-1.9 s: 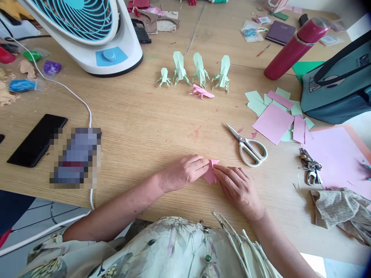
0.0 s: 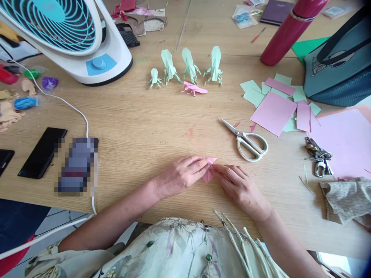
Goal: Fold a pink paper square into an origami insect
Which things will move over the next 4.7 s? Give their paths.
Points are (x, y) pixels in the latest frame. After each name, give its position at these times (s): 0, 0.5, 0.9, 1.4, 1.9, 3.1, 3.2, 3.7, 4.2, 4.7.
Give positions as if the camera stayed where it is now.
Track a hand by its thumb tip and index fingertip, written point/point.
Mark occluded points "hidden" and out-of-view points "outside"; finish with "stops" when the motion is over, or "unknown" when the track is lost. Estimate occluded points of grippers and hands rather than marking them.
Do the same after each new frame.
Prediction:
left hand: (201, 172)/(214, 165) (202, 173)/(214, 165) (201, 174)/(209, 168) (200, 173)/(208, 167) (199, 172)/(206, 167) (200, 169)/(207, 162) (200, 168)/(207, 162) (200, 170)/(211, 163) stops
right hand: (222, 179)/(209, 172) (222, 179)/(209, 172) (222, 180)/(210, 176) (213, 173)/(209, 160) (214, 174)/(207, 159) (208, 176)/(209, 173) (209, 176)/(209, 173) (215, 173)/(211, 167) (216, 172)/(211, 164) (218, 171)/(211, 167)

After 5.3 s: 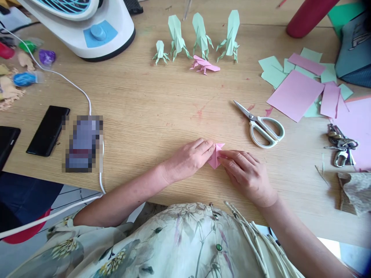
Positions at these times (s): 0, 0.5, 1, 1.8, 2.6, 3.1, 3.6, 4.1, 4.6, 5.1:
left hand: (211, 155)/(218, 148) (211, 156)/(220, 148) (211, 157)/(223, 147) (212, 157)/(223, 147) (213, 156)/(222, 145) (212, 157)/(224, 146) (211, 161)/(223, 151) (213, 162)/(223, 151) (214, 172)/(223, 151) (210, 174)/(222, 152)
right hand: (228, 164)/(217, 161) (228, 166)/(218, 164) (229, 168)/(218, 164) (228, 172)/(215, 167) (229, 172)/(215, 166) (229, 171)/(215, 166) (228, 171)/(213, 165) (230, 174)/(213, 168) (238, 164)/(224, 153) (237, 162)/(221, 153)

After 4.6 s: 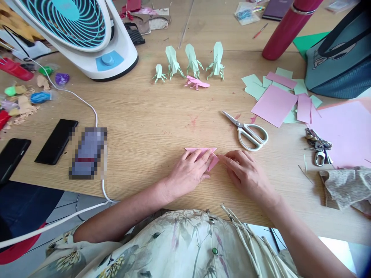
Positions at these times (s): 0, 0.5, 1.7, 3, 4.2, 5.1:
partly folded pink origami paper: (212, 159) (211, 159) (212, 159) (204, 152) (203, 162) (202, 162)
left hand: (209, 175)/(215, 155) (205, 177)/(215, 156) (213, 179)/(216, 155) (208, 174)/(213, 162) (203, 154)/(195, 155) (196, 150)/(193, 152)
right hand: (229, 166)/(215, 156) (228, 164)/(213, 156) (231, 170)/(217, 161) (218, 153)/(216, 148) (214, 164)/(204, 161) (214, 166)/(205, 160)

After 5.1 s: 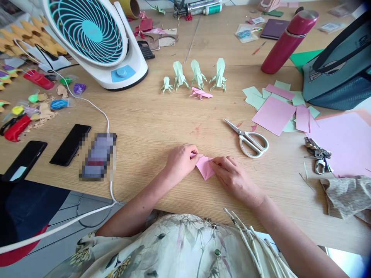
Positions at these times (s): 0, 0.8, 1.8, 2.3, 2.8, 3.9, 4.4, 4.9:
left hand: (200, 155)/(197, 158) (203, 159)/(202, 160) (204, 173)/(211, 171) (203, 178)/(213, 173) (199, 181)/(213, 176) (202, 183)/(211, 178) stops
right hand: (217, 171)/(208, 165) (217, 170)/(209, 166) (217, 170)/(209, 162) (217, 170)/(207, 162) (224, 180)/(208, 173) (224, 184)/(208, 175) (223, 183)/(208, 172) (220, 184)/(206, 173)

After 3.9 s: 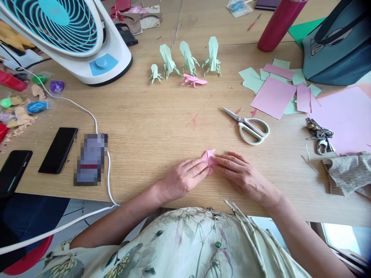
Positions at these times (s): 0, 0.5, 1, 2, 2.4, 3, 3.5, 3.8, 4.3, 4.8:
left hand: (203, 176)/(213, 171) (202, 176)/(212, 172) (203, 177)/(212, 172) (193, 174)/(202, 164) (190, 173)/(203, 166) (198, 180)/(208, 162) (204, 182)/(208, 159) (202, 182)/(208, 160) (200, 188)/(210, 163) (200, 186)/(204, 163)
right hand: (226, 174)/(209, 167) (225, 174)/(209, 165) (223, 175)/(207, 165) (223, 176)/(204, 168) (222, 175)/(204, 168) (222, 176)/(205, 168) (221, 176)/(205, 167) (221, 177)/(204, 168) (217, 163)/(204, 156) (211, 160)/(202, 155)

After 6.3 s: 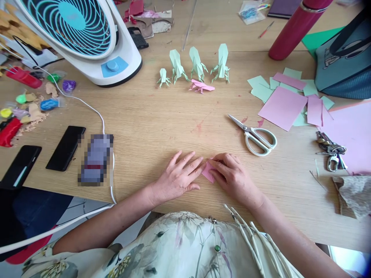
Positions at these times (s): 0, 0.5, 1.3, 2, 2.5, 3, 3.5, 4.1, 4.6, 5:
partly folded pink origami paper: (208, 171) (208, 171) (213, 169) (214, 173) (218, 162) (217, 160) (214, 159) (214, 166) (212, 168) (210, 167)
left hand: (200, 188)/(205, 167) (196, 191)/(203, 171) (216, 165)/(209, 170) (221, 168)/(210, 172) (224, 153)/(211, 161) (218, 162)/(207, 165) (215, 164)/(206, 160) (210, 173)/(215, 172) (210, 175)/(214, 174) (208, 175)/(210, 176)
right hand: (213, 170)/(206, 163) (213, 171)/(206, 163) (216, 172)/(219, 161) (217, 172)/(218, 176) (216, 170)/(222, 179) (220, 170)/(224, 179) (221, 166)/(220, 153) (222, 171)/(218, 158) (220, 180)/(215, 180) (217, 178)/(213, 179)

